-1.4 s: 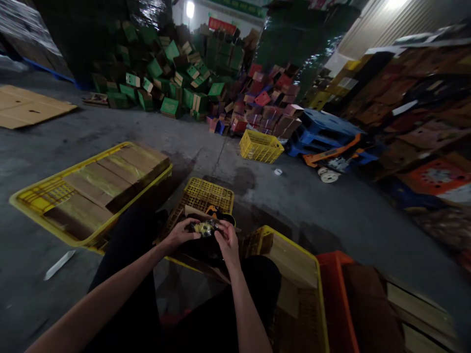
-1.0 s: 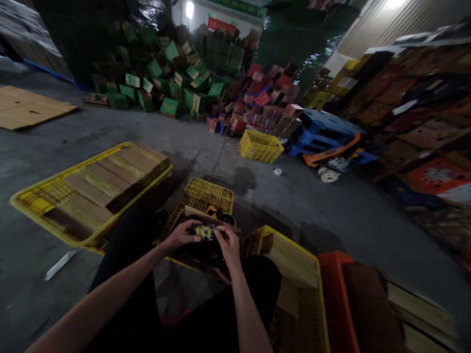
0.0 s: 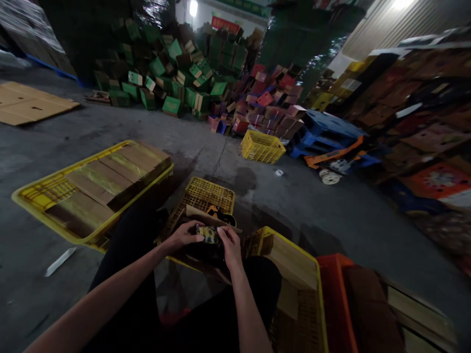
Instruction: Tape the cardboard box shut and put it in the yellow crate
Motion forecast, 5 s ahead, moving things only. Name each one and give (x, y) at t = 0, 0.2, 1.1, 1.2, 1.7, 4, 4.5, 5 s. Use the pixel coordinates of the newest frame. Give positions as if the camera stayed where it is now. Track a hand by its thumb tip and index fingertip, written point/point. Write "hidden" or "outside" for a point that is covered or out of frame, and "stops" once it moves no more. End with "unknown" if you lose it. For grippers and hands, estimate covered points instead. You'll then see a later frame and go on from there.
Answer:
small plastic-wrapped yellow-green fruit: (208, 234) (208, 232) (209, 230) (209, 230) hidden (227, 240) (227, 240) (219, 241)
right hand: (220, 229)/(218, 231) (219, 229)/(215, 225) (217, 230)/(216, 226) (215, 231)/(216, 226) (201, 239)/(198, 237) (202, 248)/(197, 236) (204, 245)/(204, 236) (226, 243)/(222, 240)

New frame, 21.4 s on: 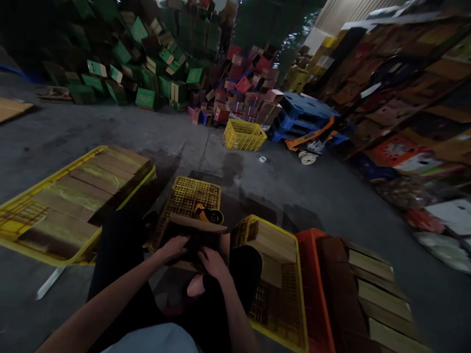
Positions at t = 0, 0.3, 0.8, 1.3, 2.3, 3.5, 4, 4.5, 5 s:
brown cardboard box with flaps: (193, 243) (192, 244) (192, 234) stops
left hand: (186, 249)/(193, 241) (164, 243)/(160, 226) (163, 228)/(165, 219) (160, 229)/(158, 217) (163, 221)/(164, 218) (168, 220)/(168, 223) (170, 224)/(170, 228) (171, 226)/(171, 229) (172, 226)/(173, 231)
right hand: (201, 253)/(199, 254) (224, 258)/(232, 249) unknown

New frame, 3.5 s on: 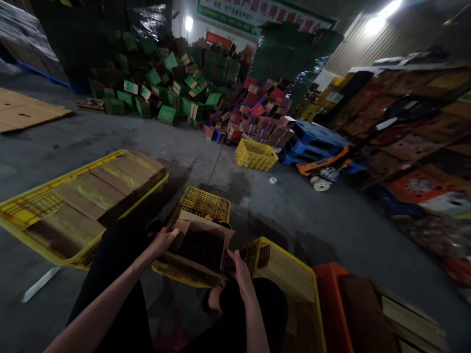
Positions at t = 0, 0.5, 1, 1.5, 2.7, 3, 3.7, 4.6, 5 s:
left hand: (177, 230)/(175, 233) (178, 234)/(176, 239) (178, 236)/(177, 241) (179, 237)/(178, 243) (177, 234)/(176, 228) (174, 235)/(174, 226) (174, 234)/(174, 224) (175, 235)/(176, 219) (174, 237)/(180, 223)
right hand: (237, 250)/(226, 249) (231, 252)/(222, 251) (224, 255)/(219, 256) (220, 257)/(215, 260) (221, 256)/(224, 249) (222, 256)/(225, 248) (226, 261)/(224, 248) (226, 261)/(223, 258) (225, 261)/(222, 258)

